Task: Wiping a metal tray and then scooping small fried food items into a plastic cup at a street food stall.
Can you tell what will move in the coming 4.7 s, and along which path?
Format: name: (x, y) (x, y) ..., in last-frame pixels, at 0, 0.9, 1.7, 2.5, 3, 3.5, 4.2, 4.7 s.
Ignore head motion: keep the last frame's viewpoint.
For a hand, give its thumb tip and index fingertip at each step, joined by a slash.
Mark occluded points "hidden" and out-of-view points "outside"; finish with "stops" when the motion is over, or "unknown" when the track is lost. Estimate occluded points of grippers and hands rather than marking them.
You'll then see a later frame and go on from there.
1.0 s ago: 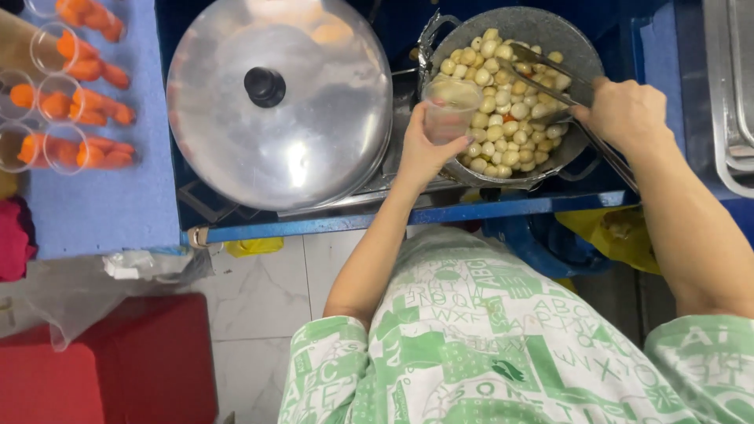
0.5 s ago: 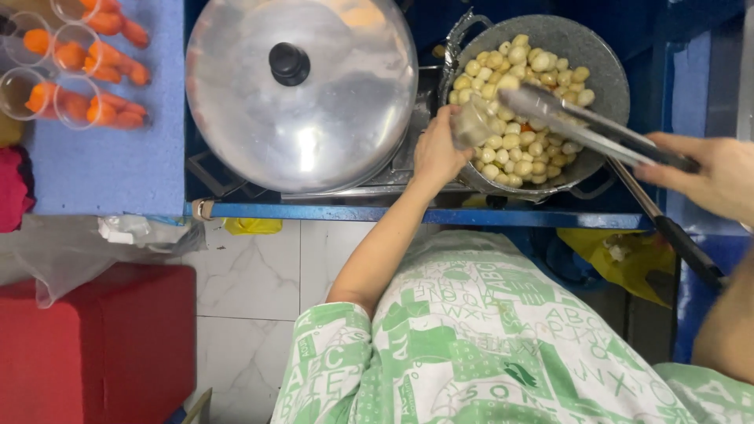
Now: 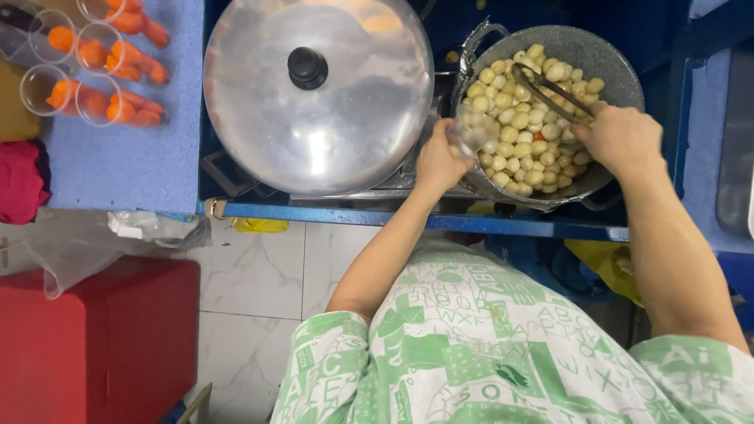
clear plastic cup: (471, 133) (467, 118) (491, 132) (497, 142) (493, 139) (496, 143) (477, 129) (479, 127)
metal tongs with black grips: (558, 98) (551, 125) (598, 157) (601, 157) (587, 125) (562, 99) (579, 135) (533, 83)
pale yellow fried ball: (501, 110) (459, 139) (471, 140) (479, 156) (474, 155) (482, 146) (462, 132) (464, 132)
golden fried ball: hidden hidden (503, 115) (494, 136) (488, 149) (499, 153) (473, 141) (481, 138)
left hand: (474, 163)/(452, 121) (481, 146)/(461, 112) (483, 166)/(476, 126) (489, 175)/(487, 128) (493, 170)/(483, 124) (499, 179)/(500, 138) (486, 156)/(466, 119) (487, 154)/(476, 115)
right hand: (573, 126)/(597, 117) (570, 152)/(601, 142) (647, 206)/(639, 182) (666, 213)/(662, 176) (607, 159)/(627, 145) (592, 139)/(628, 114) (630, 175)/(626, 159) (553, 105)/(582, 101)

